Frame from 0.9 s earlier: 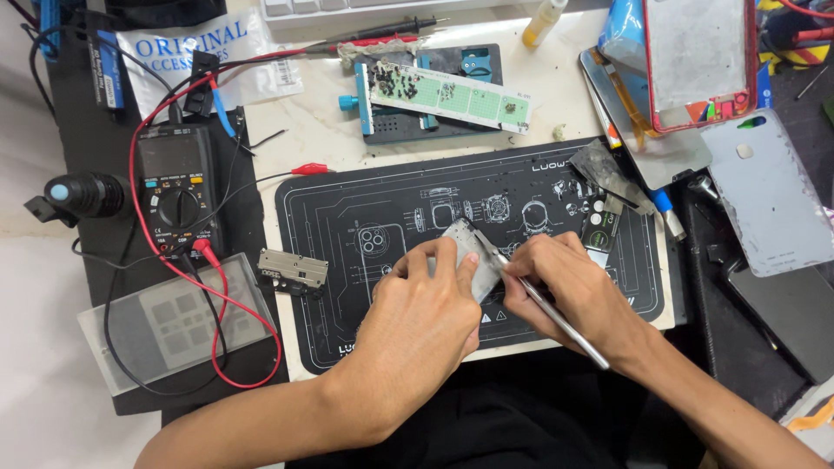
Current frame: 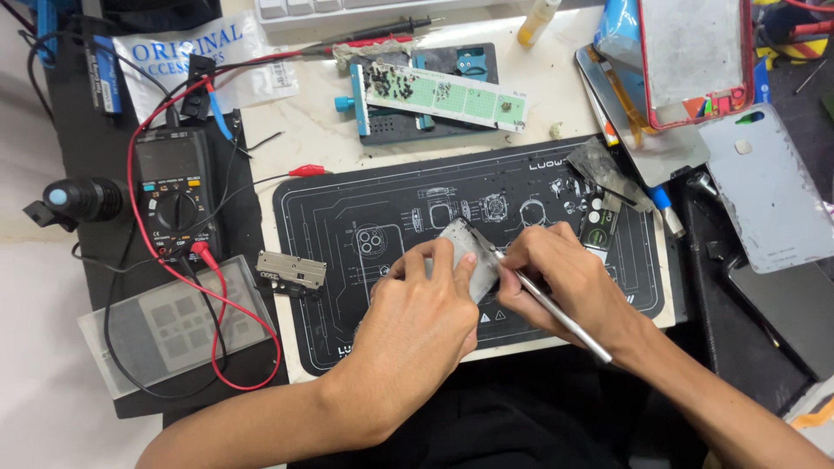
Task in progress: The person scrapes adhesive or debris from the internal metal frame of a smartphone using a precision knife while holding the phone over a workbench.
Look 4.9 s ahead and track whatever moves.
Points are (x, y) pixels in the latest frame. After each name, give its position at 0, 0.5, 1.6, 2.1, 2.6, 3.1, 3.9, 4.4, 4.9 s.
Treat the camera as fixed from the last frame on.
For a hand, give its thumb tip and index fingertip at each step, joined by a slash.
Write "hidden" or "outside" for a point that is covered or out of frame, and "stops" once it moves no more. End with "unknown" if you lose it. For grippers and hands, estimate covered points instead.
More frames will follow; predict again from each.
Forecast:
gray smartphone metal frame: (433, 289) (434, 289) (421, 280) (413, 271) (398, 262) stops
silver precision knife: (543, 298) (545, 293) (547, 285) (553, 262) (555, 246) (559, 248) (558, 244) (560, 241) (557, 247)
left hand: (460, 312)/(455, 252) (462, 313)/(456, 252) (443, 319)/(451, 252) (420, 316)/(457, 256) (413, 306)/(452, 251) (409, 300)/(448, 250) stops
right hand: (497, 282)/(511, 268) (494, 278)/(507, 261) (505, 274)/(510, 257) (507, 259)/(510, 244) (508, 250)/(512, 237) (514, 251)/(518, 239) (509, 252)/(516, 237) stops

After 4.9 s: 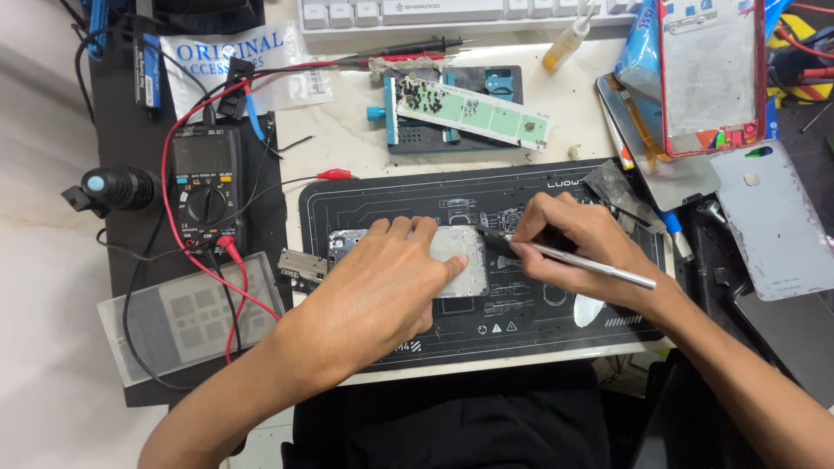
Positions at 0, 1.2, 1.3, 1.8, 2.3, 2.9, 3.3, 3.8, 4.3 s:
gray smartphone metal frame: (409, 263) (412, 265) (413, 267) (416, 271) (452, 302) (472, 319) (510, 327) (506, 325) (498, 332)
silver precision knife: (567, 257) (559, 275) (558, 273) (569, 259) (595, 331) (595, 327) (566, 322) (559, 313) (557, 309)
left hand: (418, 300)/(456, 256) (424, 304)/(459, 256) (426, 305)/(460, 258) (431, 310)/(461, 259) (481, 285)/(485, 226) (473, 241)/(478, 233) (465, 259)/(478, 242) (459, 262)/(472, 241) (456, 254)/(481, 242)
right hand: (517, 258)/(525, 246) (513, 269)/(524, 257) (508, 268)/(521, 256) (524, 249)/(530, 233) (555, 311)/(561, 294) (558, 307)/(563, 287) (531, 296)/(540, 284) (523, 291)/(535, 279) (523, 290)/(533, 280)

